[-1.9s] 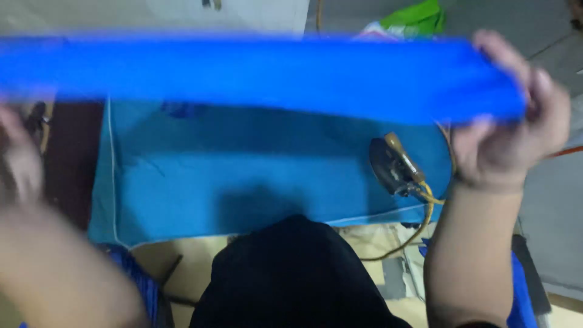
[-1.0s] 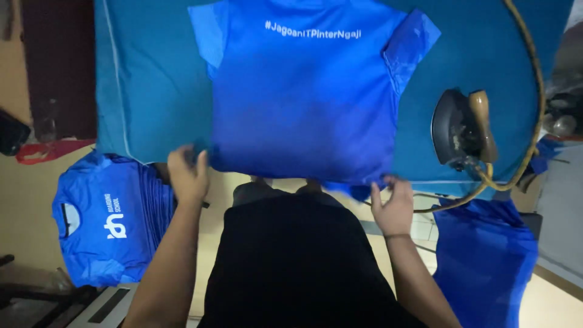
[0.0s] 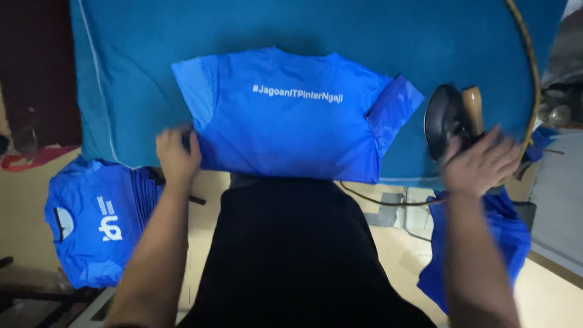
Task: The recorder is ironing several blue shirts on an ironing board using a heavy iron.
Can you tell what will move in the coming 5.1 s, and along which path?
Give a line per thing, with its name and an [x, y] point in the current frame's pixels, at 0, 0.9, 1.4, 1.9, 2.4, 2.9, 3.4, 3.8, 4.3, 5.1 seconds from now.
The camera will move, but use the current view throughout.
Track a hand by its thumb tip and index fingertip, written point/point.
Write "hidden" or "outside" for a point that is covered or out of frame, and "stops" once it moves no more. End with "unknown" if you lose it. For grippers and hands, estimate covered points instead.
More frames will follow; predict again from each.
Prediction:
blue printed T-shirt: [290, 117] [286, 107] [285, 119] [297, 130] [279, 139] [288, 158] stops
heavy iron with wooden handle: [453, 123] [453, 123] [453, 123] [453, 123] [453, 123] [453, 123] [424, 173] [415, 202] [398, 157] [306, 128]
left hand: [192, 133]/[187, 129] [173, 108]/[132, 96] [156, 115]/[147, 116] [238, 129]/[232, 109] [327, 151]/[336, 126] [376, 183]/[396, 132] [375, 123]/[378, 112] [373, 125]/[373, 119] [279, 86]/[271, 78] [250, 110]/[241, 106]
right hand: [454, 144]/[489, 135] [436, 131]/[453, 126] [418, 135]/[425, 130] [400, 133]/[415, 119] [391, 171]/[401, 144] [486, 138]/[535, 127] [437, 175]/[433, 151] [423, 208]/[415, 200] [405, 172]/[406, 162] [322, 147]/[326, 142]

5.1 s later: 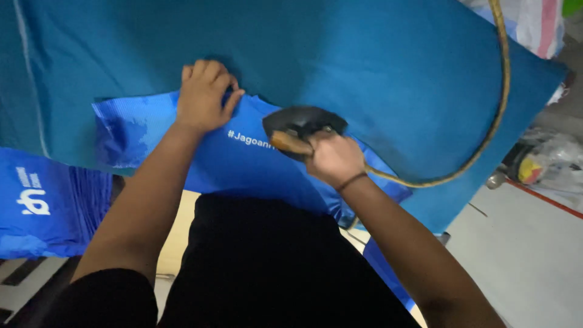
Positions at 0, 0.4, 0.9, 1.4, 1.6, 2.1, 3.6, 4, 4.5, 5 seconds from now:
blue printed T-shirt: [255, 159] [255, 159] [261, 152] [259, 151] [265, 148] [255, 158] [333, 138] [338, 134] [323, 190] [393, 300]
heavy iron with wooden handle: [303, 130] [263, 108] [247, 112] [261, 99] [259, 103] [226, 111] [465, 166] stops
left hand: [242, 94]/[233, 88] [179, 95]/[150, 82] [147, 115]/[134, 121] [153, 118]/[145, 98] [157, 130]/[130, 85] [164, 144]/[117, 91] [237, 84]/[236, 79] [190, 65]/[184, 61] [243, 198]/[243, 202] [370, 236]/[371, 233]
right hand: [311, 153]/[314, 149] [269, 126]/[270, 121] [255, 127]/[255, 125] [264, 111]/[265, 108] [262, 114]/[266, 107] [227, 136]/[229, 132] [422, 171]/[440, 155] [471, 142]/[471, 136] [362, 266]/[360, 269] outside

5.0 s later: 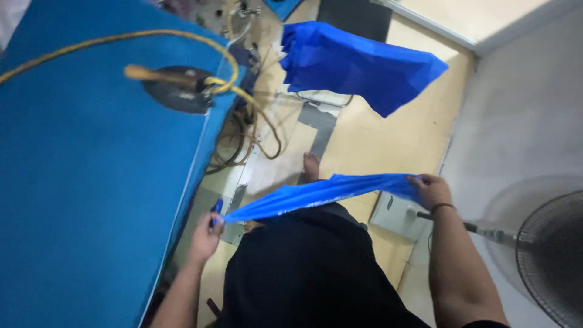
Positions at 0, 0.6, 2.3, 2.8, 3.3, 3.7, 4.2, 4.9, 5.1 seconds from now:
blue printed T-shirt: [314, 193] [386, 88] [327, 112] stops
blue printed T-shirt: outside outside outside outside outside outside [241, 249] [253, 201] [251, 201]
left hand: [222, 222]/[220, 219] [295, 21]/[292, 22] [237, 282]/[228, 299] outside outside outside outside [207, 320]/[202, 311] [183, 319]/[180, 315]
right hand: [409, 179]/[413, 183] [488, 80]/[486, 90] [352, 133]/[358, 132] unknown

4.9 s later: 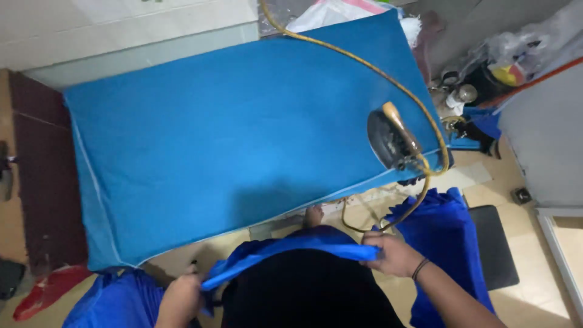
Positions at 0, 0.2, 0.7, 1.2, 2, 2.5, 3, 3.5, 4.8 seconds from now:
heavy iron with wooden handle: [394, 138] [394, 138] [394, 138] [394, 138] [394, 138] [384, 117] [385, 97] stops
blue printed T-shirt: [291, 248] [289, 243] [246, 160] [266, 172] [269, 207] [256, 204] [257, 193] [263, 196] [267, 201]
left hand: [204, 289]/[207, 279] [188, 270]/[188, 263] [129, 122]/[109, 110] [188, 205]/[182, 208] [189, 248]/[188, 254] [147, 180]/[136, 184] [134, 187]/[131, 191] [137, 195]/[141, 203] [140, 190]/[138, 183]
right hand: [364, 262]/[368, 253] [376, 209]/[372, 199] [330, 98]/[342, 74] [329, 166]/[337, 166] [337, 217]/[346, 218] [392, 119]/[413, 109] [338, 129]/[348, 130] [354, 140]/[359, 143] [372, 159]/[368, 141]

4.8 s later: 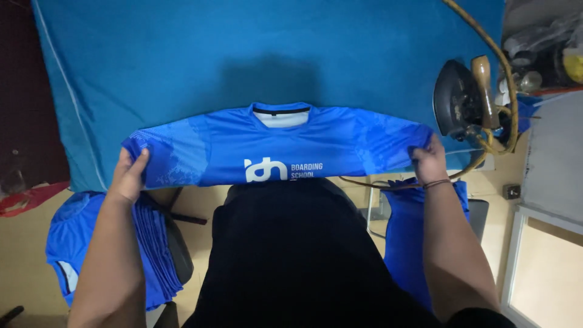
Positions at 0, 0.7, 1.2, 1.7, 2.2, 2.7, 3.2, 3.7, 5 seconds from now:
heavy iron with wooden handle: [463, 98] [463, 98] [463, 98] [463, 98] [463, 98] [463, 98] [463, 98] [463, 98] [357, 158]
blue printed T-shirt: [278, 149] [276, 138] [268, 148] [267, 150] [282, 149] [284, 149] [282, 159] [281, 163] [269, 165]
left hand: [146, 151]/[142, 137] [135, 133]/[121, 112] [152, 137]/[112, 140] [137, 153]/[118, 147] [300, 101]/[290, 116] [330, 101]/[332, 87] [340, 105]/[335, 101] [340, 105]/[331, 102] [346, 114]/[340, 110]
right hand: [414, 153]/[417, 129] [415, 137]/[435, 107] [401, 148]/[414, 134] [399, 145]/[418, 126] [400, 140]/[423, 123] [395, 146]/[422, 128] [387, 152]/[415, 129] [370, 144]/[391, 131] [363, 176]/[359, 166]

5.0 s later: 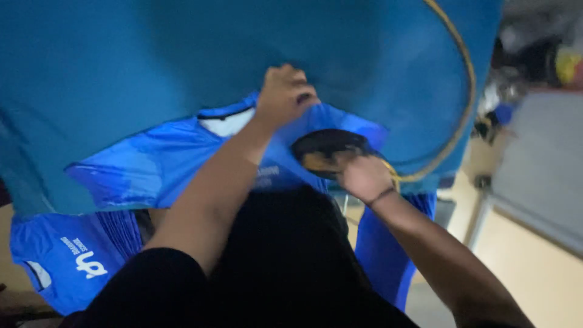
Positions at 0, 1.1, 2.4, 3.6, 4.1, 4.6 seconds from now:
heavy iron with wooden handle: [330, 153] [360, 129] [266, 120] [187, 165] [163, 148] [217, 194]
blue printed T-shirt: [232, 159] [232, 159] [232, 159] [232, 159] [230, 169] [247, 163]
left hand: [317, 103]/[309, 98] [315, 100]/[309, 96] [187, 130]/[176, 127] [158, 145]/[150, 138] [83, 203]/[80, 208] [115, 211]/[119, 218]
right hand: [337, 170]/[333, 158] [369, 150]/[372, 141] [275, 136]/[279, 124] [203, 177]/[205, 174] [176, 156]/[178, 150] [237, 205]/[238, 195]

